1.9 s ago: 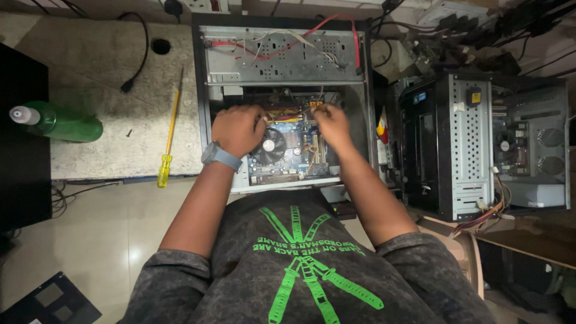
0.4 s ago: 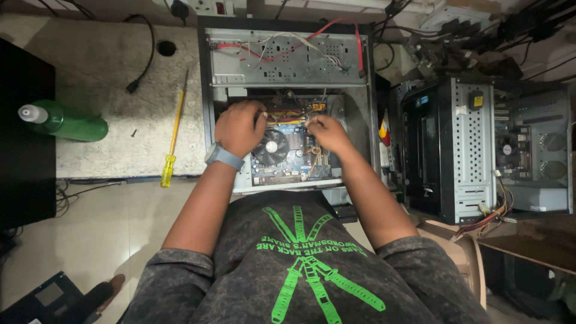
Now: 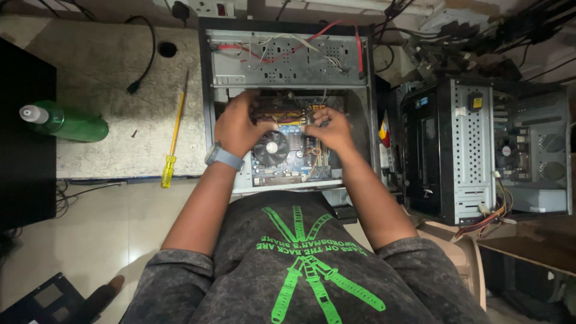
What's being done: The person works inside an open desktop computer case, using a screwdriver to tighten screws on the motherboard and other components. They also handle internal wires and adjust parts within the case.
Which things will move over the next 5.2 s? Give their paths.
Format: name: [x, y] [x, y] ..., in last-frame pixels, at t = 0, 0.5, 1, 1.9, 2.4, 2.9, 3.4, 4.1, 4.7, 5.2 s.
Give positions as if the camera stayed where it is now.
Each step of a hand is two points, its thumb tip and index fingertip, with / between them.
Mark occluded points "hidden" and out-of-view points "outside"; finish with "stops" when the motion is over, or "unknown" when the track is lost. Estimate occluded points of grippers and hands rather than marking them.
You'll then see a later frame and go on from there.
bundle of multicolored power wires with white connectors: [272, 107] [269, 108] [268, 107] [267, 110] [268, 112] [271, 111] [268, 114] [267, 111] [267, 121] [265, 123]
left hand: [273, 126]/[257, 95] [258, 107]/[252, 101] [255, 103]/[250, 103] [254, 109]/[250, 105] [255, 110]/[252, 105] [255, 109]/[250, 104] [254, 109]/[249, 104] [255, 111]/[253, 104] [269, 125]/[265, 115] [261, 102]/[253, 110]
right hand: [308, 129]/[316, 118] [330, 109]/[332, 108] [320, 116]/[322, 121] [291, 134]/[285, 113] [289, 143]/[286, 124] [287, 144]/[290, 132] [285, 126]/[289, 119] [280, 109]/[286, 113] [279, 136]/[271, 126] [302, 95]/[298, 99]

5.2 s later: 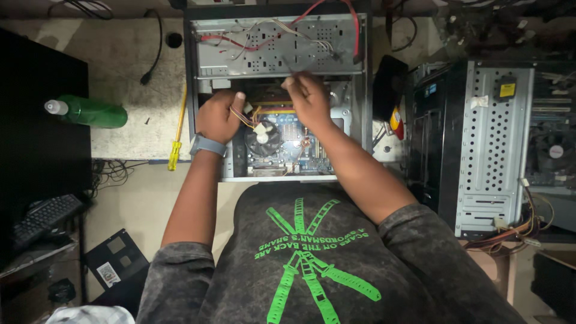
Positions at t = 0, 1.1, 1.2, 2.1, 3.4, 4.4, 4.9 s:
bundle of multicolored power wires with white connectors: [248, 115] [249, 104] [251, 101] [264, 93] [261, 97] [255, 95] [258, 94]
left hand: [241, 94]/[237, 102] [237, 96]/[233, 90] [239, 101]/[235, 92] [229, 103]/[237, 93] [238, 99]/[240, 89] [242, 97]/[243, 91] [244, 98]/[245, 91]
right hand: [290, 81]/[286, 86] [261, 123]/[263, 111] [262, 112]/[261, 100] [292, 99]/[298, 85] [282, 106]/[286, 99] [274, 136]/[283, 125] [274, 147]/[285, 127]

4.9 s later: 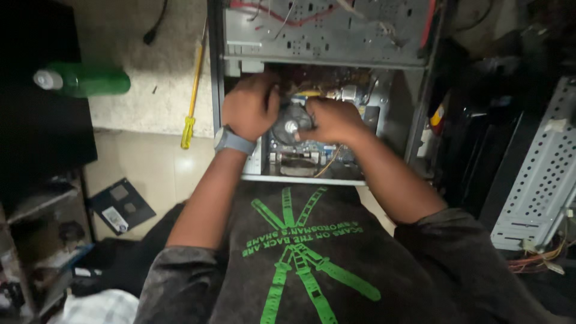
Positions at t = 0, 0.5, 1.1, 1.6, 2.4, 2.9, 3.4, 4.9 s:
left hand: [275, 88]/[276, 80] [274, 87]/[275, 80] [273, 89]/[274, 81] [271, 89]/[273, 82] [271, 89]/[272, 82] [270, 91]/[271, 84] [267, 90]/[266, 82] [307, 99]/[304, 89]
right hand: [299, 142]/[314, 117] [294, 121]/[316, 119] [294, 134]/[308, 110] [294, 116]/[309, 112] [299, 148]/[303, 106] [289, 125]/[303, 106] [308, 157]/[299, 106] [311, 154]/[302, 127]

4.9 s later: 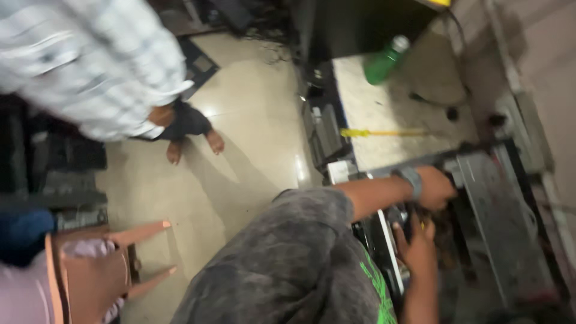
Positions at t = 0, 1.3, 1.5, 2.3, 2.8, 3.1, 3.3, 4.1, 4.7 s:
bundle of multicolored power wires with white connectors: hidden hidden hidden [429, 202] [442, 171] [448, 175] [455, 171] stops
right hand: [396, 227]/[413, 209] [340, 196]/[349, 191] [343, 201]/[350, 197] [417, 233]/[419, 238] [448, 208]/[451, 214] [470, 224]/[469, 229] [466, 240]/[469, 243] [464, 262]/[470, 266] [467, 266]/[477, 270]

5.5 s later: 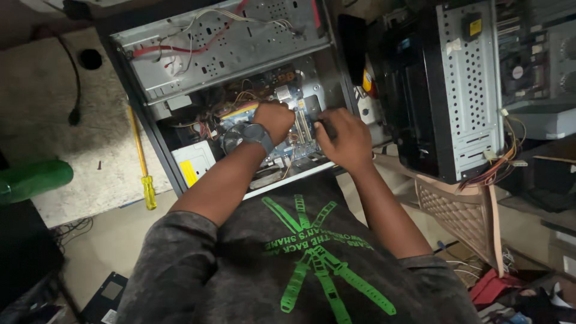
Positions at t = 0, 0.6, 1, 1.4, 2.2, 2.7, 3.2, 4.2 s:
left hand: [281, 125]/[284, 123] [287, 123]/[285, 121] [290, 124]/[288, 122] [290, 124]/[288, 123] [281, 121]/[284, 120] [281, 123]/[283, 121] [282, 121]/[284, 119] [276, 110]/[280, 105]

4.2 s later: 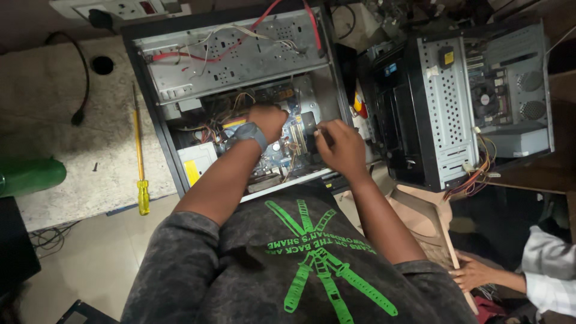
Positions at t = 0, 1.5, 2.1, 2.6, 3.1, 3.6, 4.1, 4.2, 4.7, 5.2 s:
left hand: [275, 126]/[278, 122] [281, 136]/[282, 125] [283, 127]/[286, 123] [260, 127]/[255, 116] [229, 171]/[221, 158] [224, 169]/[212, 156] stops
right hand: [318, 132]/[320, 127] [316, 132]/[319, 127] [315, 131]/[318, 126] [324, 124]/[330, 113] [330, 126]/[330, 119] [331, 129]/[332, 125] [329, 130]/[331, 127] [329, 130]/[331, 127] [329, 131]/[331, 128] [344, 133]/[351, 129]

